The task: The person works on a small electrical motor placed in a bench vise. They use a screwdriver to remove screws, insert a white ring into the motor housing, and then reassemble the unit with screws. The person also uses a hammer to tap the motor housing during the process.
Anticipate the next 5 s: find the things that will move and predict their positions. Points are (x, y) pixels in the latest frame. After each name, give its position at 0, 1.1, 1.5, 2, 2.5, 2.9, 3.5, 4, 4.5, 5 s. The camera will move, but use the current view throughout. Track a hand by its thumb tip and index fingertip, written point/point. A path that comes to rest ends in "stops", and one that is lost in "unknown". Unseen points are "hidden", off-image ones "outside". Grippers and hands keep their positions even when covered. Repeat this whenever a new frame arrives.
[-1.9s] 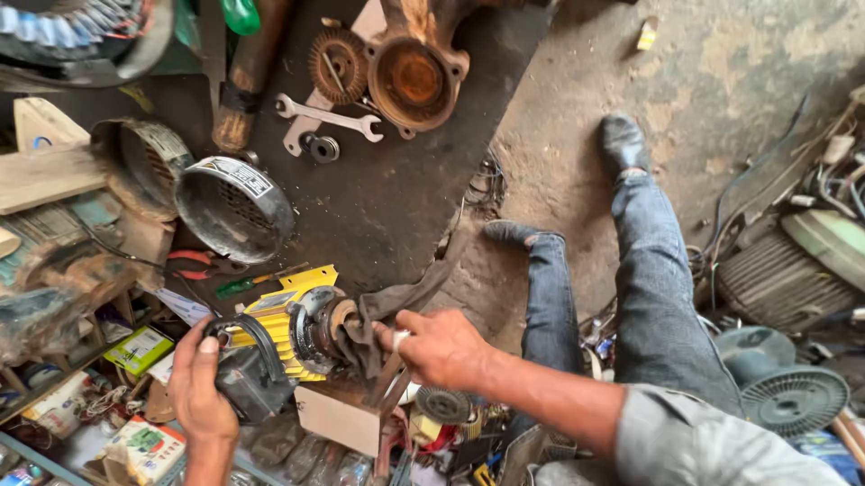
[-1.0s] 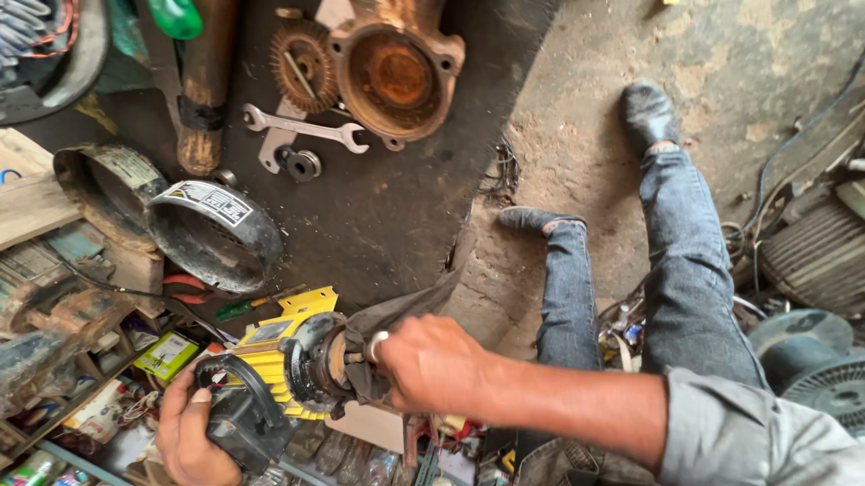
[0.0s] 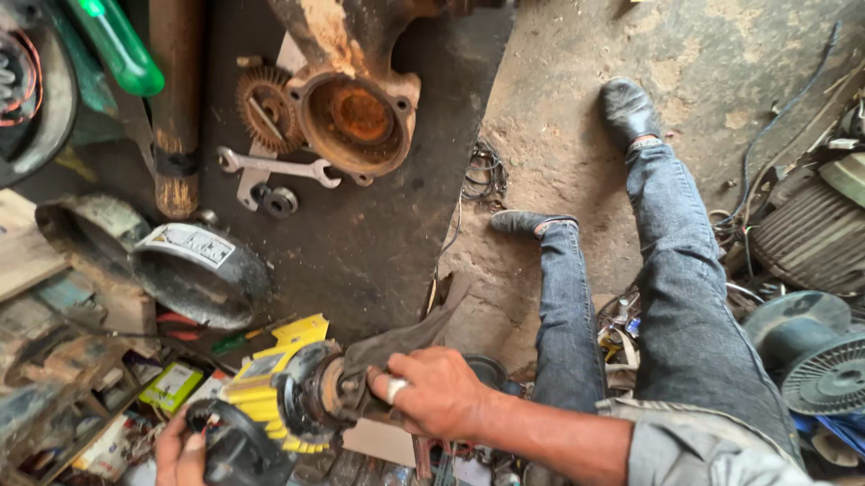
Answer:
yellow electric pump motor: (276, 397) (274, 390) (281, 383) (281, 388) (277, 393) (269, 403) (217, 414) (224, 406) (271, 405) (295, 392)
dark brown rag: (385, 351) (380, 348) (383, 340) (417, 325) (359, 351) (481, 275) (522, 235) (526, 230) (549, 222) (525, 206)
small yellow screwdriver: hidden hidden hidden (375, 368) (442, 328) (484, 303) (534, 273) (529, 263) (550, 251) hidden
left hand: (197, 432)/(194, 403) (203, 423)/(202, 391) (211, 413)/(210, 386) (215, 420)/(210, 393) (200, 427)/(201, 399) (188, 440)/(188, 420) (104, 432)/(128, 413) (120, 412)/(139, 397) (174, 432)/(172, 411) (192, 460)/(201, 418)
right hand: (402, 405)/(373, 374) (377, 381)/(382, 385) (357, 383)/(368, 381) (378, 382)/(382, 365) (381, 367)/(363, 362) (496, 330)/(493, 316) (520, 274)/(528, 260) (516, 262)/(522, 246) (534, 253)/(539, 226) (561, 252)/(570, 228)

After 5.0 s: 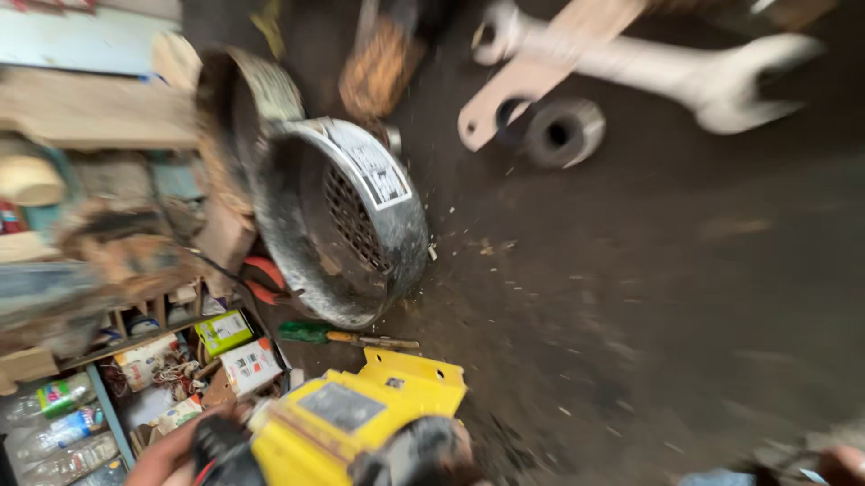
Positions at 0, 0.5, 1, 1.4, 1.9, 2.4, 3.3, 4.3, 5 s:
yellow electric pump motor: (338, 432) (421, 399) (408, 423) (407, 416) (349, 482) (401, 435) (388, 433) (364, 455) outside
left hand: (194, 449)/(231, 398) (331, 379)/(325, 347) (336, 360)/(315, 325) (341, 346)/(314, 334) (274, 391)/(277, 349) (343, 431)/(342, 361) outside/(311, 420) (298, 433)/(314, 423) (329, 413)/(322, 402)
right hand: (774, 447)/(798, 418) (782, 431)/(784, 394) unknown

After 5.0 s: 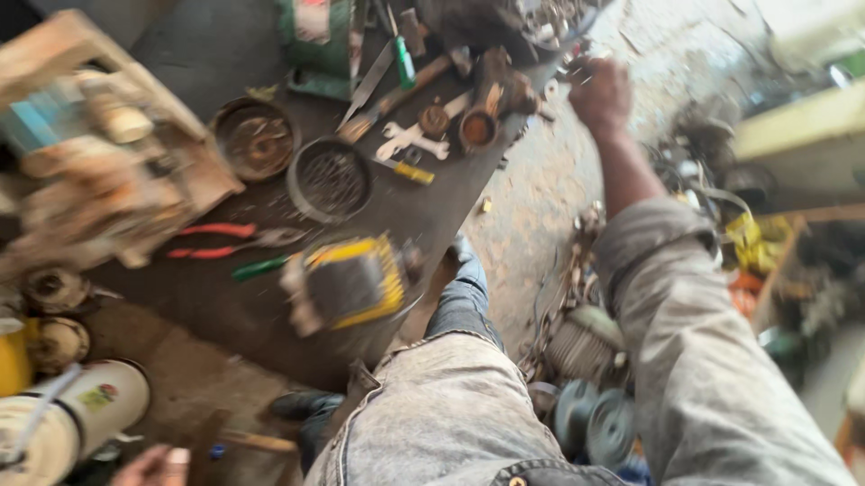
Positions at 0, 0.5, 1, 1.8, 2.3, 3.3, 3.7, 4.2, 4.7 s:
small white ring: hidden hidden hidden (547, 141) (570, 155) (574, 129) (580, 134) (526, 140) (522, 170)
left hand: (179, 416)/(155, 421) (446, 255)/(423, 244) (574, 155)/(556, 144) (567, 153)/(557, 122) (590, 156)/(571, 141) (599, 131)/(580, 110) (601, 135)/(590, 107) (536, 142)/(521, 137) (517, 172)/(506, 168)
right hand: (557, 59)/(556, 49) (559, 9)/outside outside (548, 157)/(542, 155) (573, 151)/(563, 157) (571, 118)/(569, 124) (567, 117)/(564, 128) (520, 79)/(526, 59) (538, 186)/(518, 155)

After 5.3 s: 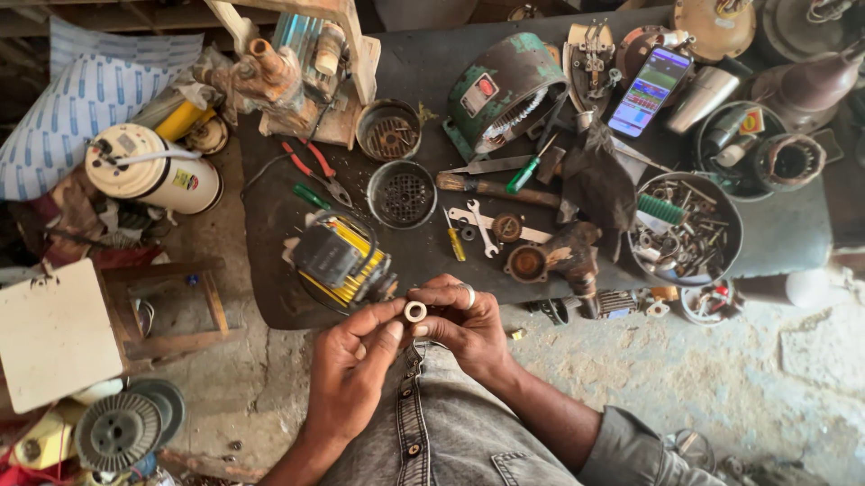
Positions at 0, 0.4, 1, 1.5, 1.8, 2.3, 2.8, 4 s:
yellow electric pump motor: (338, 259) (338, 259) (358, 278) (385, 288) (390, 282) (375, 275) (372, 264) (372, 264)
small white ring: (415, 312) (444, 301) hidden hidden hidden (404, 292) (372, 287) (371, 270)
left hand: (396, 324)/(410, 304) (313, 298)/(328, 242) (335, 295)/(364, 264) (363, 314)/(349, 263) (358, 308)/(347, 260) (350, 305)/(326, 246) (366, 305)/(371, 275) (368, 284)/(368, 272)
right hand: (419, 328)/(415, 301) (446, 298)/(445, 290) (438, 301)/(434, 297) (433, 294)/(432, 290) (424, 278)/(425, 274) (412, 300)/(414, 286) (398, 302)/(390, 286) (385, 286)/(388, 278)

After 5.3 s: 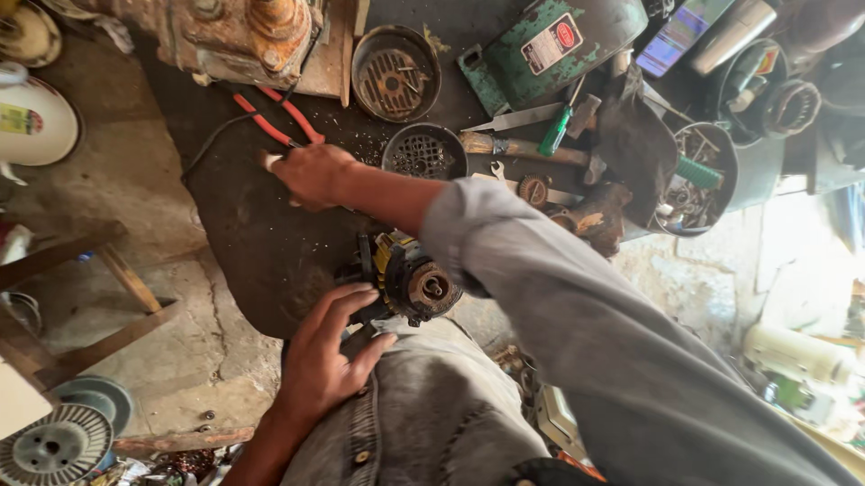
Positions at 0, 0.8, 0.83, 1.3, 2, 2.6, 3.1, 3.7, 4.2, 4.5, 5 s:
green-handled screwdriver with yellow-sleeved shaft: hidden (532, 363) (524, 360) (494, 339) (501, 316) (483, 305) (508, 330) (484, 331) (589, 287) (510, 248) (475, 240)
left hand: (390, 339)/(370, 293) (434, 324)/(401, 254) (434, 323)/(400, 254) (435, 322)/(401, 254) (436, 321)/(405, 254) (439, 321)/(406, 253) (441, 318)/(408, 250) (435, 317)/(405, 252) (437, 324)/(395, 255) (387, 319)/(344, 243) (370, 307)/(349, 246)
right hand: (280, 211)/(240, 147) (517, 370)/(566, 362) (512, 378)/(569, 374) (482, 360)/(537, 359) (501, 327)/(544, 325) (484, 309)/(515, 299) (491, 328)/(522, 322) (466, 328)/(500, 334) (589, 285)/(656, 282) (530, 238)/(543, 240) (431, 315)/(448, 273)

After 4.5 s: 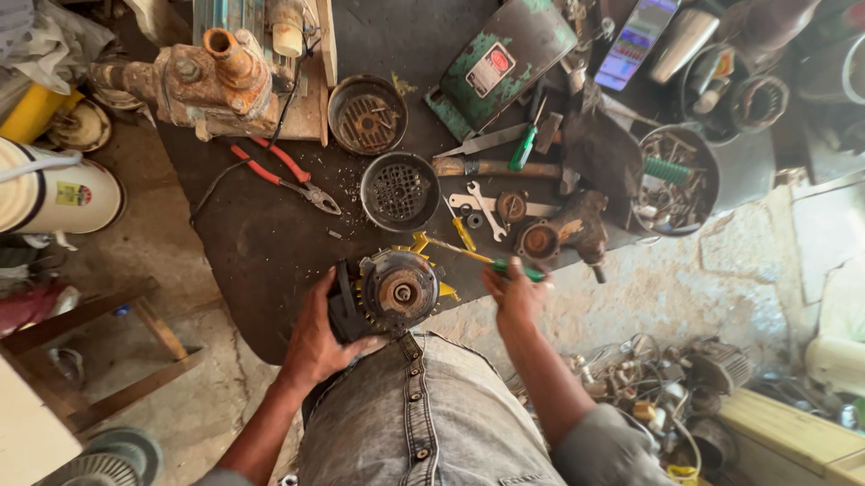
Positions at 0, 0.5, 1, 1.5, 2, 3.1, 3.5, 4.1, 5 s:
yellow electric pump motor: (392, 289) (386, 294) (336, 314) (275, 343) (270, 311) (311, 326) (340, 298) (356, 297) (368, 301)
green-handled screwdriver with yellow-sleeved shaft: (497, 265) (455, 257) (455, 257) (455, 257) (455, 257) (455, 257) (455, 257) (487, 279) (389, 300)
small white ring: (404, 292) (399, 297) (409, 274) (421, 249) stops
left hand: (377, 339)/(328, 267) (360, 329)/(335, 271) (366, 250)/(330, 235) (245, 316)/(226, 267) (237, 361)/(192, 303) (290, 369)/(254, 326) (325, 337)/(291, 296) (356, 353)/(293, 269) (394, 331)/(356, 272)
right hand: (514, 253)/(532, 255) (417, 332)/(434, 292) (352, 333)/(330, 341) (306, 377)/(307, 381) (340, 333)/(338, 318) (389, 331)/(368, 296) (432, 307)/(418, 281) (495, 297)/(489, 269) (439, 313)/(430, 308)

